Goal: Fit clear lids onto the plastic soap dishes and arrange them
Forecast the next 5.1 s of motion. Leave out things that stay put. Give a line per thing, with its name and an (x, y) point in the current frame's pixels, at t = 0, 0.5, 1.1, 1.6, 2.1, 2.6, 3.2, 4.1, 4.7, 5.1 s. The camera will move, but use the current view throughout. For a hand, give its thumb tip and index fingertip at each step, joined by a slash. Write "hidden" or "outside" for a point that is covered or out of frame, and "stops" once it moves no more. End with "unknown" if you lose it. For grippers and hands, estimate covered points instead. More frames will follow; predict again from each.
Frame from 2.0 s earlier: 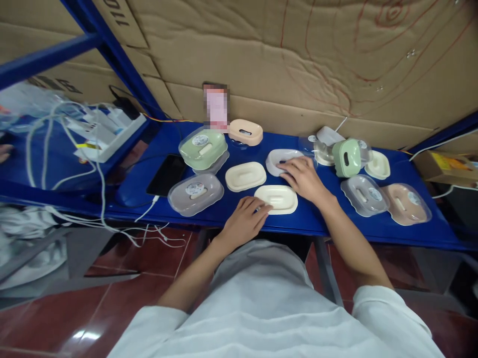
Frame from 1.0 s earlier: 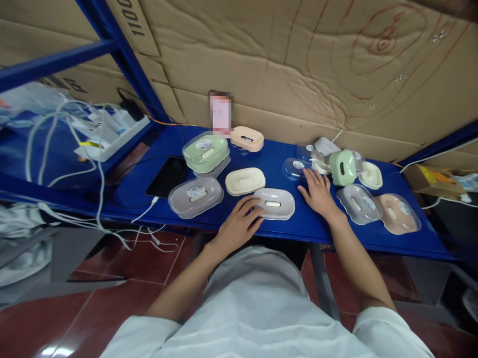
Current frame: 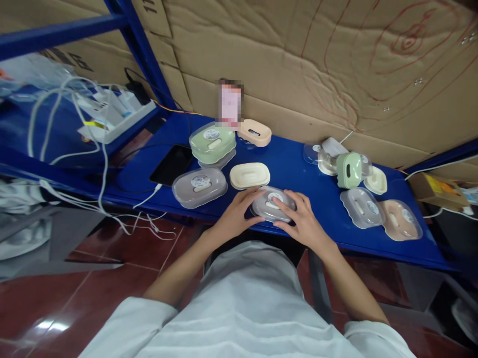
cream soap dish base: (249, 175) (249, 175) (249, 175) (249, 175) (249, 175) (292, 182) (270, 199) hidden hidden hidden
lavender slotted soap dish tray: (273, 206) (271, 207) (268, 208) (268, 205) (265, 204) (256, 170) (248, 162) stops
clear lid with sticker: (273, 202) (272, 204) (270, 205) (269, 202) (262, 201) (251, 166) (248, 157) stops
peach slotted soap dish tray: (254, 132) (254, 132) (254, 132) (254, 132) (254, 132) (254, 132) (254, 132) (271, 196) (269, 199) (268, 199)
clear lid with sticker: hidden hidden hidden hidden hidden hidden hidden (255, 137) (254, 136) (285, 172)
left hand: (263, 218)/(266, 191) (264, 219)/(266, 192) (263, 220)/(266, 194) (263, 219)/(263, 192) (252, 220)/(255, 211) (257, 195)/(258, 176) (262, 212)/(263, 209) (259, 210)/(264, 201) (259, 211)/(261, 205) (258, 213)/(259, 207)
right hand: (275, 223)/(273, 200) (276, 223)/(271, 200) (272, 225)/(266, 207) (280, 220)/(272, 196) (276, 183)/(261, 175) (303, 195)/(295, 188) (287, 159)/(282, 145) (279, 217)/(273, 208) (270, 144)/(264, 133) (292, 184)/(293, 175)

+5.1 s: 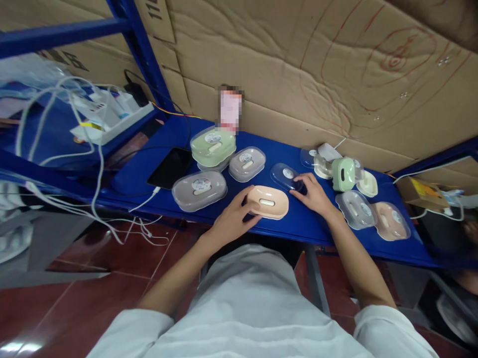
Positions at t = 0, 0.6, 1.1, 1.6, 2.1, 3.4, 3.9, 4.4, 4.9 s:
peach slotted soap dish tray: (267, 202) (268, 205) (267, 205) (267, 203) (268, 203) (250, 153) stops
clear lid with sticker: (285, 176) (270, 199) (269, 202) (270, 201) (269, 200) (251, 149) stops
clear lid with sticker: (308, 157) (308, 157) (308, 157) (308, 157) (308, 157) (282, 178) (276, 185) (269, 193) (262, 189)
green slotted soap dish tray: (344, 174) (344, 174) (344, 174) (344, 174) (344, 174) (344, 174) (318, 170) (289, 161) (289, 161)
lavender slotted soap dish tray: (329, 152) (329, 152) (329, 152) (329, 152) (329, 152) (329, 152) (329, 152) (327, 155) (299, 197)
left hand: (258, 216)/(260, 210) (260, 218)/(259, 197) (260, 218)/(261, 196) (260, 218)/(259, 197) (261, 217)/(258, 196) (260, 213)/(267, 201) (269, 206)/(276, 194) (266, 210)/(271, 200) (270, 217)/(282, 205)
right hand: (291, 188)/(292, 179) (278, 218)/(274, 210) (278, 222)/(269, 207) (276, 220)/(268, 206) (275, 220)/(275, 199) (300, 181)/(298, 168) (311, 183)/(309, 171) (329, 161)/(328, 156) (304, 206)/(295, 196)

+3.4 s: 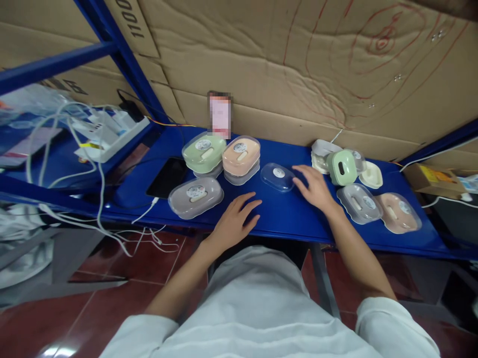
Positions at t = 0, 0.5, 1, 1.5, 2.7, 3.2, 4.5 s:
clear lid with sticker: (278, 177) (272, 184) (265, 194) (257, 190) stops
green slotted soap dish tray: (342, 167) (313, 166) (281, 159) stops
lavender slotted soap dish tray: (326, 148) (326, 148) (323, 149) (295, 195) (285, 210) (282, 214) (293, 197)
cream soap dish base: (320, 163) (320, 163) (320, 163) (320, 163) (321, 158) (322, 159) (295, 209)
left hand: (256, 215)/(262, 201) (265, 207)/(272, 194) (262, 210)/(267, 200) (267, 217)/(278, 204) (268, 229)/(275, 223) (268, 228)/(270, 225) (287, 213)/(290, 208)
right hand: (295, 178)/(292, 165) (308, 179)/(305, 167) (325, 155)/(325, 150) (301, 203)/(292, 195) (315, 162)/(326, 154) (309, 167)/(315, 164) (303, 213)/(299, 200)

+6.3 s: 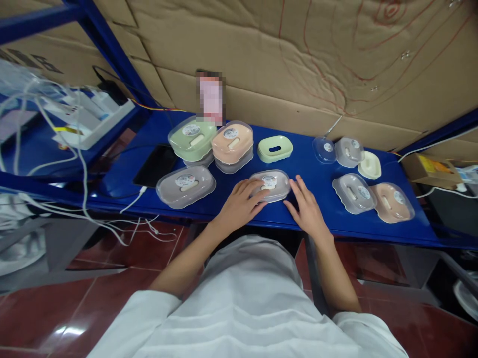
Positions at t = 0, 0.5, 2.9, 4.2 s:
clear lid with sticker: (270, 184) (255, 184) (275, 136) (275, 136)
green slotted soap dish tray: (275, 148) (275, 148) (253, 179) (265, 191)
lavender slotted soap dish tray: (270, 188) (255, 188) (275, 140) (275, 140)
clear lid with sticker: (324, 150) (326, 151) (291, 158) (291, 171)
left hand: (264, 203)/(270, 193) (253, 205)/(258, 194) (248, 198)/(255, 190) (257, 205)/(260, 196)
right hand: (288, 203)/(290, 180) (319, 154)/(325, 137) unknown

